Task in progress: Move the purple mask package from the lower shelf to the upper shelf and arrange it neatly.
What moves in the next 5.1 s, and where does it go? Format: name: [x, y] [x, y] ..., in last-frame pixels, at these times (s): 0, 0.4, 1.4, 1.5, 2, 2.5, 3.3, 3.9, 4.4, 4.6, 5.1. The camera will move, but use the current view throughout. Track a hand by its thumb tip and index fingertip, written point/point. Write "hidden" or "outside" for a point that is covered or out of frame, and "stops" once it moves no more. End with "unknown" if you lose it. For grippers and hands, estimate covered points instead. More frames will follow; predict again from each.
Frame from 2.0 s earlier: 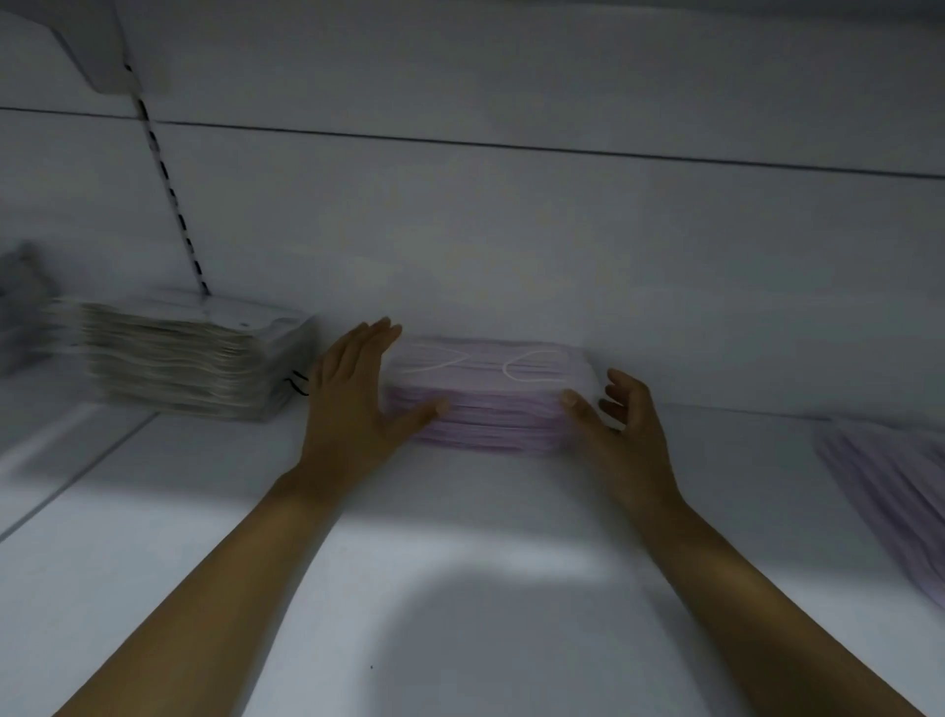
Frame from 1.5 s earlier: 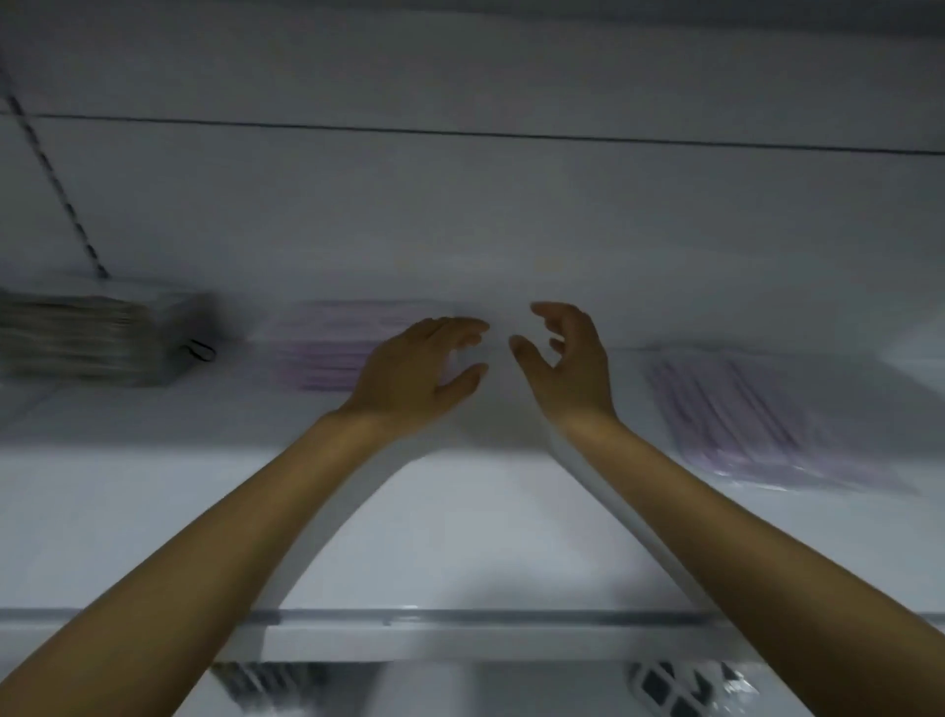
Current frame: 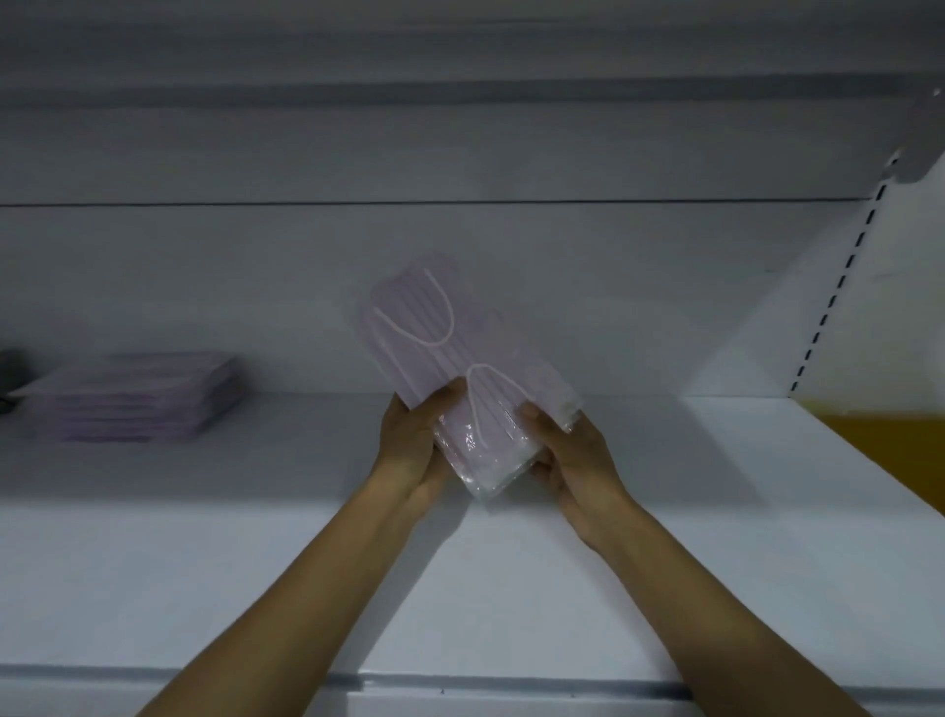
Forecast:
bundle of purple mask packs: [465, 373] [480, 407] [464, 362] [473, 362] [475, 444] [478, 427] [476, 428] [356, 364] [165, 338] [187, 361] [176, 369]
left hand: [472, 390]/[456, 368] [495, 408]/[462, 382] [467, 390]/[463, 368] [467, 396]/[451, 368] [420, 444]/[381, 410] [425, 443]/[375, 406] [394, 436]/[340, 386] [234, 365]/[199, 375] [33, 335]/[5, 327] [67, 362]/[49, 356] [24, 344]/[63, 354]
right hand: [512, 412]/[524, 393] [513, 415]/[522, 408] [519, 426]/[521, 404] [526, 425]/[546, 402] [519, 442]/[552, 407] [518, 436]/[557, 404] [533, 443]/[547, 430] [383, 373]/[424, 365] [151, 324]/[201, 328] [170, 355]/[215, 353] [136, 362]/[228, 340]

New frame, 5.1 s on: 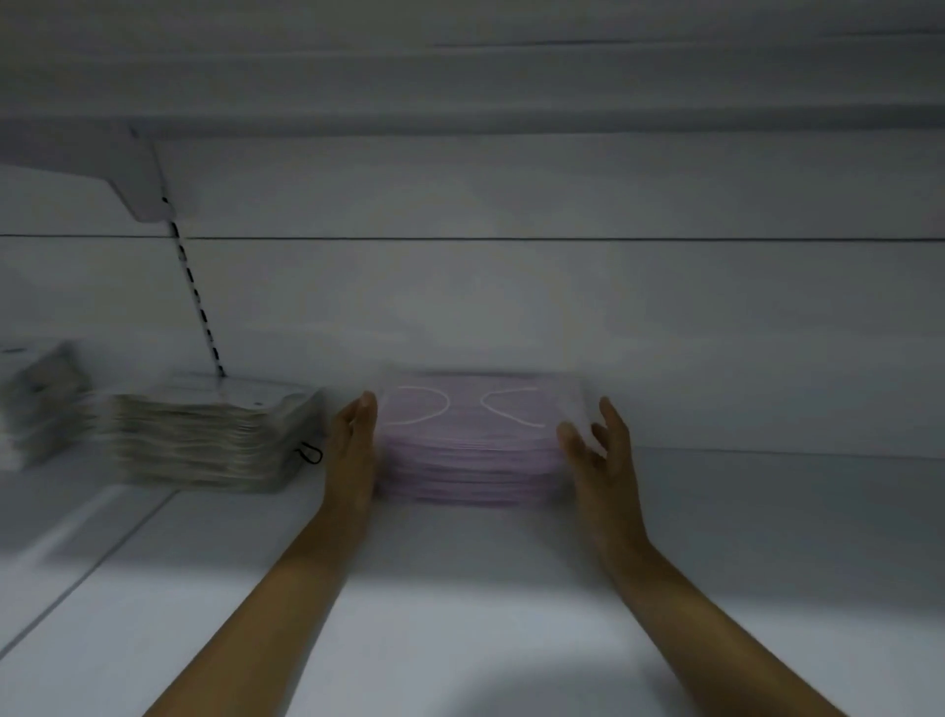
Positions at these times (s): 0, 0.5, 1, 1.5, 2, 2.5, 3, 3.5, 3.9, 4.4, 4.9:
bundle of purple mask packs: [475, 417] [480, 418] [483, 421] [495, 421] [488, 420] [489, 418] [486, 417] [486, 417] [488, 420] [487, 414] [499, 449]
stack of purple mask packs: [472, 478] [470, 484] [475, 492] [501, 492] [497, 495] [503, 485] [484, 482] [484, 482] [489, 483] [490, 478] [505, 392]
left hand: [383, 394]/[391, 402] [409, 406]/[399, 398] [418, 404]/[412, 408] [509, 512]/[501, 417] [506, 502]/[487, 411] [501, 510]/[478, 431] [403, 523]/[358, 482] [370, 445]/[366, 480] [381, 389]/[393, 447] [426, 424]/[428, 432] [434, 466]/[406, 376]
right hand: [547, 422]/[596, 393] [504, 483]/[542, 403] [514, 462]/[550, 410] [521, 451]/[587, 392] [518, 444]/[558, 405] [521, 477]/[557, 423] [581, 503]/[611, 476] [584, 418]/[584, 477] [582, 392]/[577, 462] [530, 393]/[525, 437] [553, 456]/[567, 402]

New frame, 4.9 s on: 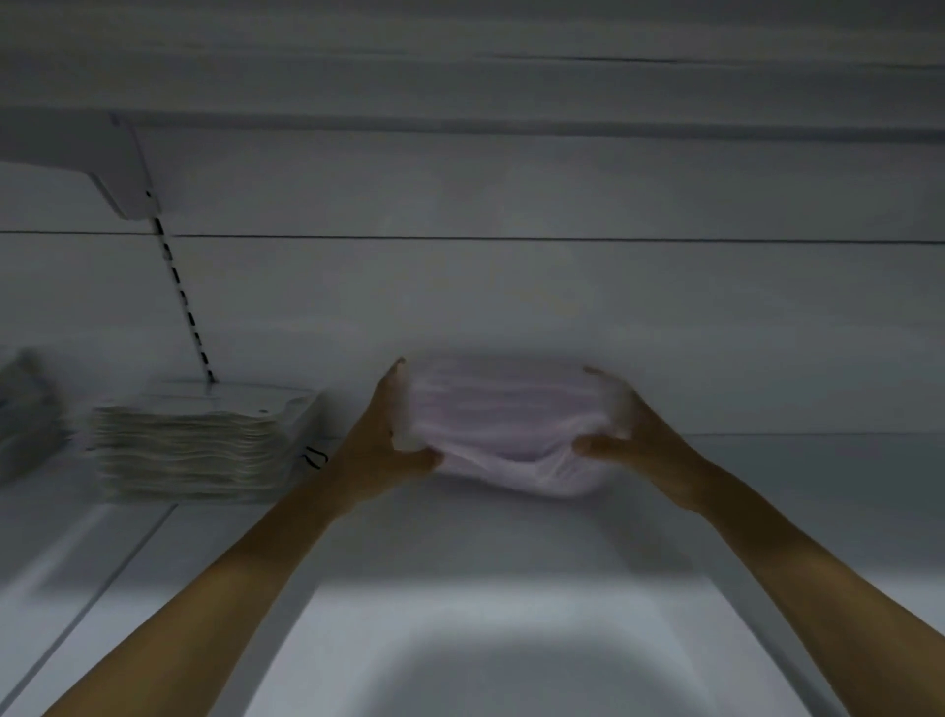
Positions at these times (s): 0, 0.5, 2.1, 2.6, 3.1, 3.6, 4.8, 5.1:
bundle of purple mask packs: [509, 444] [514, 472] [527, 460] [509, 461] [515, 455] [510, 454] [519, 457] [519, 457]
stack of purple mask packs: [509, 387] [513, 415] [557, 402] [513, 402] [514, 394] [507, 392] [515, 399] [515, 399]
left hand: [451, 465]/[414, 376] [480, 478]/[444, 438] [477, 483]/[439, 411] [476, 478]/[436, 417] [477, 463]/[425, 405] [480, 465]/[428, 404] [450, 430]/[382, 375] [384, 458]/[329, 372]
right hand: [568, 449]/[575, 396] [562, 455]/[563, 452] [413, 460]/[448, 377] [518, 453]/[569, 353] [547, 460]/[581, 425] [559, 417]/[583, 399] [604, 378]/[636, 357] [430, 429]/[450, 370]

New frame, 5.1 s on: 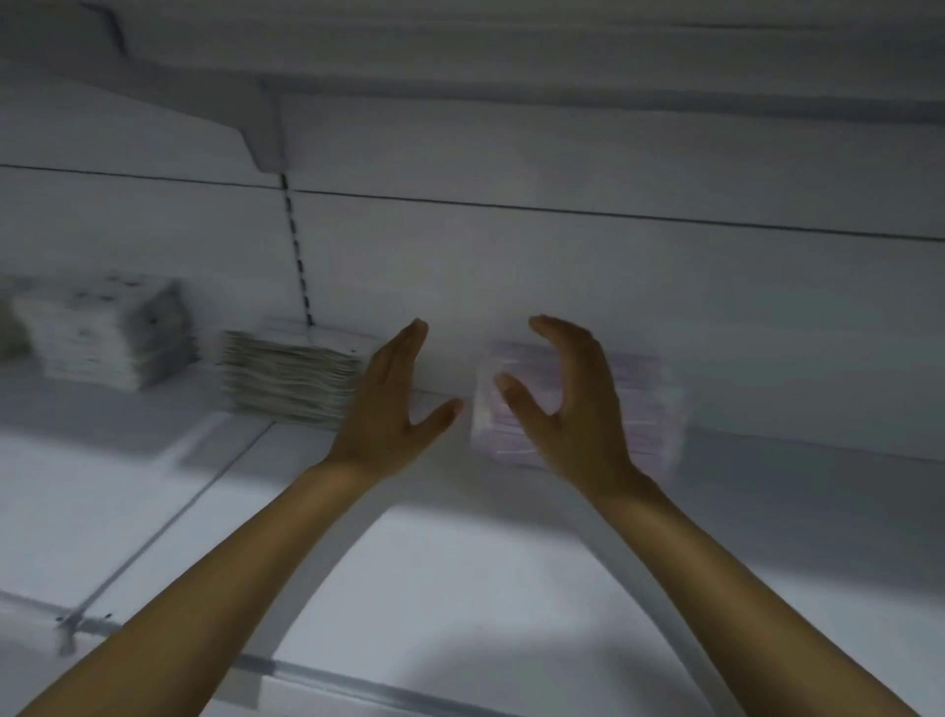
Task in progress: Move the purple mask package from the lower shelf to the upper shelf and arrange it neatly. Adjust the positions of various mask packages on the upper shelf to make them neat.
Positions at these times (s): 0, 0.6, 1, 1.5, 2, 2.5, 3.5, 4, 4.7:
stack of white mask packs with black loops: [292, 374] [292, 374] [319, 374] [329, 374] [344, 377] [346, 372] [330, 399] [322, 405] [335, 389]
left hand: [452, 399]/[411, 320] [228, 327]/[226, 278] [257, 358]/[280, 339] [256, 377]/[277, 354] [233, 369]/[270, 345] [233, 365]/[267, 339] [225, 385]/[253, 337] [213, 405]/[244, 356] [237, 409]/[246, 326]
right hand: [497, 376]/[521, 328] [259, 354]/[292, 300] [248, 390]/[302, 341] [258, 359]/[299, 342] [363, 312]/[389, 367] [360, 303]/[367, 368] [286, 411]/[303, 375] [293, 419]/[333, 374] [293, 416]/[348, 364]

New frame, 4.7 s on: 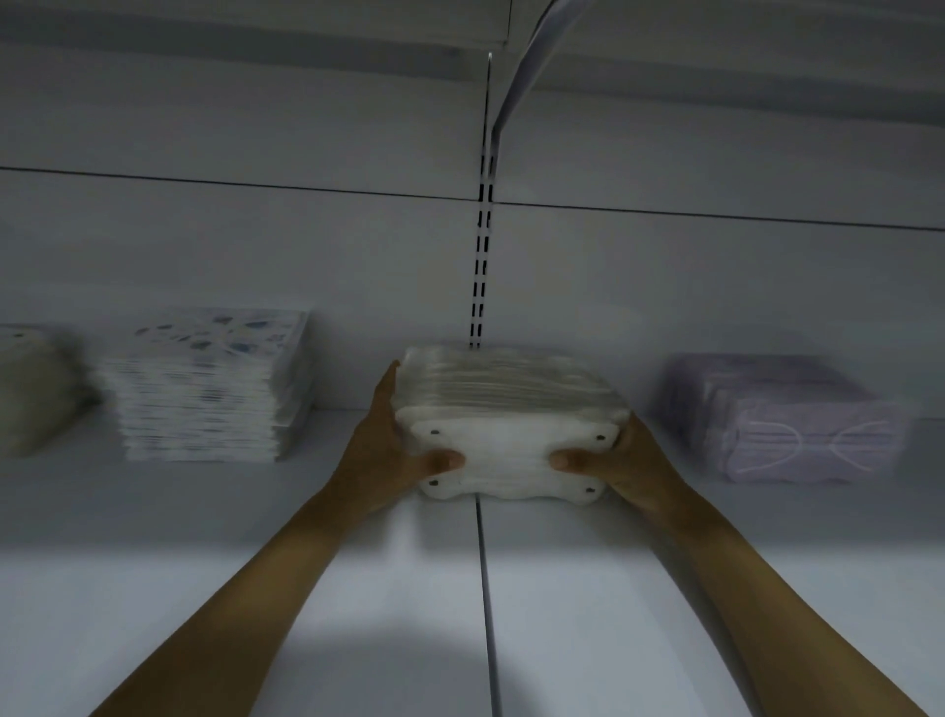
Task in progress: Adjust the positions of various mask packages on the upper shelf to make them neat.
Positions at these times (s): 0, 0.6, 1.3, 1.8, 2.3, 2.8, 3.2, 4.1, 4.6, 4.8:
stack of white mask packs with black loops: [508, 424] [515, 393] [507, 411] [509, 415] [507, 420] [511, 421] [508, 424] [515, 423] [514, 413] [514, 411]
left hand: [469, 466]/[416, 363] [460, 436]/[414, 363] [470, 457]/[435, 378] [484, 438]/[446, 382] [479, 441]/[439, 390] [485, 443]/[431, 386] [480, 429]/[447, 394] [458, 420]/[385, 369] [400, 343]/[432, 383] [408, 353]/[442, 373]
right hand: [554, 466]/[561, 396] [550, 455]/[589, 376] [547, 445]/[553, 402] [598, 369]/[587, 371] [621, 370]/[589, 384] [627, 375]/[587, 387] [626, 370]/[578, 386] [503, 493]/[509, 513] [491, 471]/[498, 469] [496, 460]/[502, 475]

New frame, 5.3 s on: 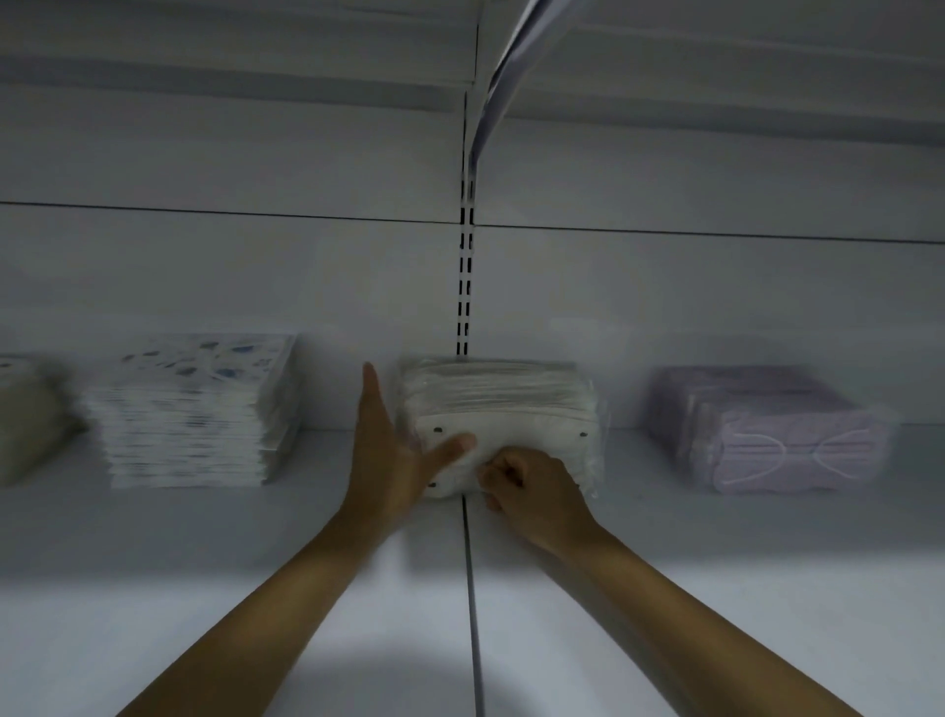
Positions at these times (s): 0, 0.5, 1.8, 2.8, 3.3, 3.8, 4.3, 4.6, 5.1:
stack of blue-patterned mask packs: [192, 409] [192, 409] [192, 409] [192, 409] [192, 409] [192, 409] [192, 409] [187, 412] [177, 422]
left hand: [466, 432]/[391, 370] [481, 465]/[425, 395] [482, 464]/[427, 399] [477, 420]/[420, 350] [386, 483]/[291, 414] [66, 493]/[55, 487] [67, 379]/[108, 431] [73, 344]/[132, 427] [117, 391]/[133, 431]
right hand: [485, 469]/[494, 497] [442, 428]/[477, 356] [482, 453]/[512, 360] [547, 516]/[548, 495] [517, 577]/[505, 529] [318, 550]/[322, 564] [290, 357]/[279, 432] [249, 347]/[271, 432] [219, 391]/[233, 434]

